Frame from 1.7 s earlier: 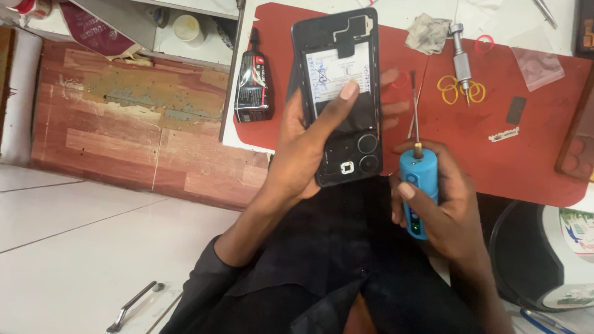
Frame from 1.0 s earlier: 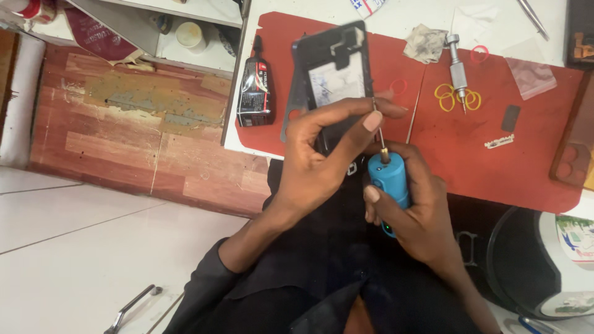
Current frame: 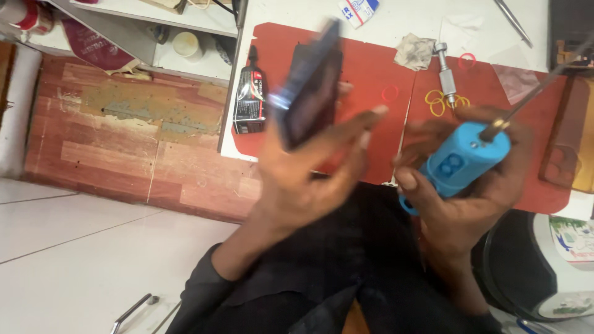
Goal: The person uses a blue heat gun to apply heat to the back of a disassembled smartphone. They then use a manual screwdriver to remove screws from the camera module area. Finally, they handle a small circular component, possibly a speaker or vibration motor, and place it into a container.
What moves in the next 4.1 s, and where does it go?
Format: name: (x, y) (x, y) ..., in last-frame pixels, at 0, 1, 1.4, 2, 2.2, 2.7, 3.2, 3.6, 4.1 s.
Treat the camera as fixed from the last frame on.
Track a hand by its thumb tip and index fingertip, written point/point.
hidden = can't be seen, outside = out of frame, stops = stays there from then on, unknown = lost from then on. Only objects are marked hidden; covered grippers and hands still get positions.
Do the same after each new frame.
black smartphone with back removed: (309, 90) (310, 106) (308, 102) (281, 94) (274, 89) (260, 102) (265, 96) (265, 95) (256, 102)
blue electric tool with metal rod: (457, 164) hidden hidden (388, 230) (388, 230) (389, 221) (398, 213) (397, 212) (389, 227)
left hand: (362, 131)/(376, 111) (311, 96)/(306, 39) (299, 83)/(254, 18) (265, 71)/(247, 17) (271, 71)/(257, 21) (254, 88)/(263, 35) (285, 88)/(299, 50) (290, 86)/(301, 49) (286, 99)/(285, 64)
right hand: (399, 162)/(462, 125) (581, 146)/outside outside (369, 228)/(354, 178) (368, 225)/(351, 186) (374, 202)/(367, 177) (375, 218)/(365, 176) (375, 217)/(366, 177) (364, 217)/(355, 187)

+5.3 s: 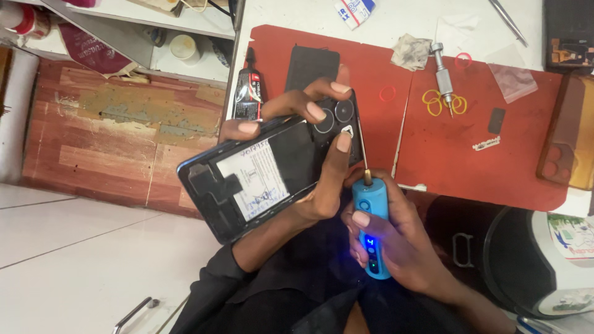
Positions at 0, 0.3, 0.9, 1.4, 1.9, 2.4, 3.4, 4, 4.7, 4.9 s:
black smartphone with back removed: (274, 164) (280, 167) (274, 124) (281, 116) (281, 132) (286, 141) (300, 157) (381, 182) (341, 163) (337, 160)
blue electric tool with metal rod: (372, 227) (375, 221) (441, 176) (437, 170) (392, 230) (389, 213) (413, 191) (472, 168) (449, 184) (444, 177)
left hand: (353, 134)/(346, 97) (354, 143)/(319, 77) (329, 131)/(336, 76) (334, 130)/(337, 64) (364, 129)/(287, 50) (369, 135)/(352, 52) (384, 155)/(369, 81) (347, 120)/(381, 94) (360, 139)/(374, 92) (358, 135)/(370, 92)
right hand: (356, 213)/(348, 182) (359, 208)/(351, 178) (423, 196)/(433, 148) (410, 179)/(422, 130) (376, 225)/(364, 178) (371, 204)/(369, 173) (393, 180)/(404, 144) (433, 157)/(477, 109) (418, 201)/(428, 150) (414, 192)/(426, 147)

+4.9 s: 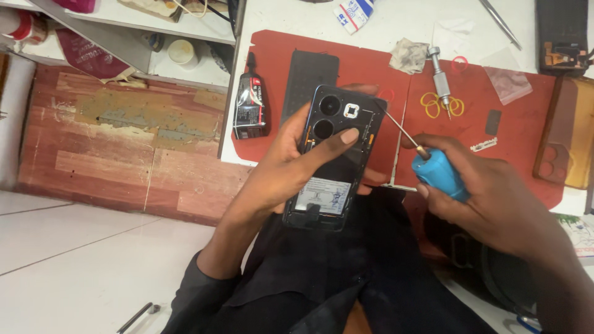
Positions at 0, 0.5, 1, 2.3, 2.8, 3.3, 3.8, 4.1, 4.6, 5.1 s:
black smartphone with back removed: (335, 160) (334, 159) (331, 156) (350, 133) (382, 156) (362, 106) (362, 105) (335, 80) (309, 76) (308, 82)
blue electric tool with metal rod: (440, 175) (433, 172) (438, 165) (436, 184) (537, 119) (376, 234) (375, 228) (374, 241) (369, 237) (363, 230)
left hand: (356, 133)/(367, 91) (356, 135)/(367, 93) (353, 131)/(360, 92) (254, 95)/(339, 50) (366, 125)/(413, 154) (337, 77)/(389, 89) (336, 67)/(391, 75) (281, 48)/(352, 39) (238, 79)/(345, 61) (243, 93)/(349, 66)
right hand: (411, 191)/(421, 146) (411, 186)/(417, 141) (415, 185)/(424, 136) (401, 183)/(428, 143) (473, 121)/(509, 93) (357, 252)/(341, 201) (357, 249)/(339, 199) (352, 247)/(331, 202) (345, 243)/(329, 205) (340, 236)/(326, 204)

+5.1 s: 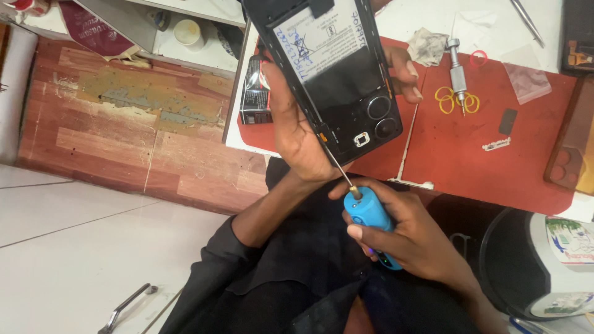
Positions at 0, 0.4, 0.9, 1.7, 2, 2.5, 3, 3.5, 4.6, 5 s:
black smartphone with back removed: (328, 70) (337, 75) (334, 57) (359, 84) (363, 92) (384, 109) (377, 137) (368, 151) (355, 162) (357, 162)
blue electric tool with metal rod: (372, 225) (367, 220) (387, 238) (377, 228) (377, 227) (390, 218) (460, 186) (458, 159) (447, 157) (445, 157)
left hand: (258, 77)/(374, 54) (265, 83)/(380, 46) (256, 38)/(372, 15) (288, 77)/(358, 78) (302, 83)/(373, 87) (333, 102)/(373, 93) (371, 104)/(386, 63) (381, 126)/(403, 87) (372, 136)/(394, 103) (376, 136)/(401, 108)
right hand: (348, 231)/(334, 198) (347, 232)/(334, 200) (369, 248)/(347, 190) (356, 231)/(338, 194) (356, 229)/(339, 199) (368, 218)/(354, 192) (427, 181)/(434, 136) (437, 177)/(443, 124) (430, 178)/(440, 130) (428, 173)/(440, 129)

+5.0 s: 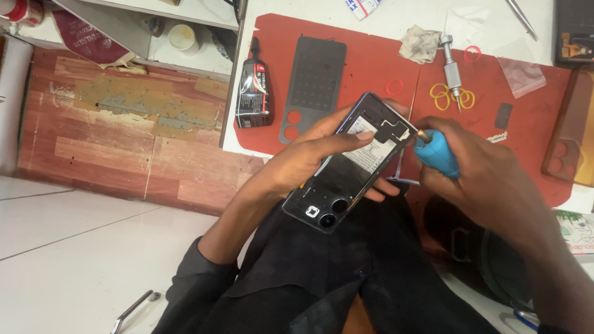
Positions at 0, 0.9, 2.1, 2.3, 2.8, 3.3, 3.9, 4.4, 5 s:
black smartphone with back removed: (348, 162) (341, 149) (338, 154) (340, 166) (344, 174) (352, 178) (376, 83) (388, 83) (400, 109)
blue electric tool with metal rod: (437, 154) (447, 168) (464, 172) (455, 165) (433, 149) (443, 149) (434, 169) (447, 141) (458, 155)
left hand: (365, 136)/(390, 106) (348, 123)/(371, 89) (345, 113)/(383, 92) (358, 118)/(388, 114) (366, 132)/(381, 135) (376, 132)/(386, 134) (376, 95)/(309, 63) (395, 147)/(356, 132) (381, 164)/(414, 133)
right hand: (421, 171)/(431, 126) (426, 182)/(436, 141) (434, 182)/(447, 134) (425, 152)/(438, 124) (399, 133)/(419, 109) (405, 133)/(429, 101) (419, 133)/(424, 119) (435, 107)/(447, 94) (482, 111)/(458, 95)

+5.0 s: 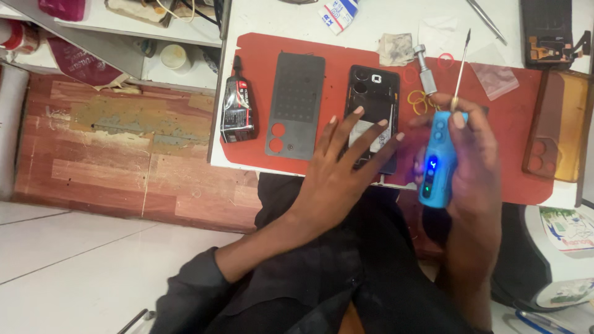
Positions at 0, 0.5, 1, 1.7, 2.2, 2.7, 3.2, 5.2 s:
blue electric tool with metal rod: (441, 158) (425, 182) (385, 209) (369, 195) (372, 203) (500, 90) (426, 11) (455, 11)
left hand: (368, 169)/(397, 137) (361, 183)/(383, 151) (376, 127)/(399, 122) (348, 133)/(373, 138) (249, 80)/(289, 84) (323, 139)/(322, 133) (351, 130)/(367, 141) (312, 79)/(307, 82)
right hand: (460, 113)/(437, 99) (445, 140)/(418, 126) (400, 183)/(369, 171) (349, 189)/(355, 168) (358, 189)/(354, 169) (474, 80)/(501, 21) (419, 33)/outside outside

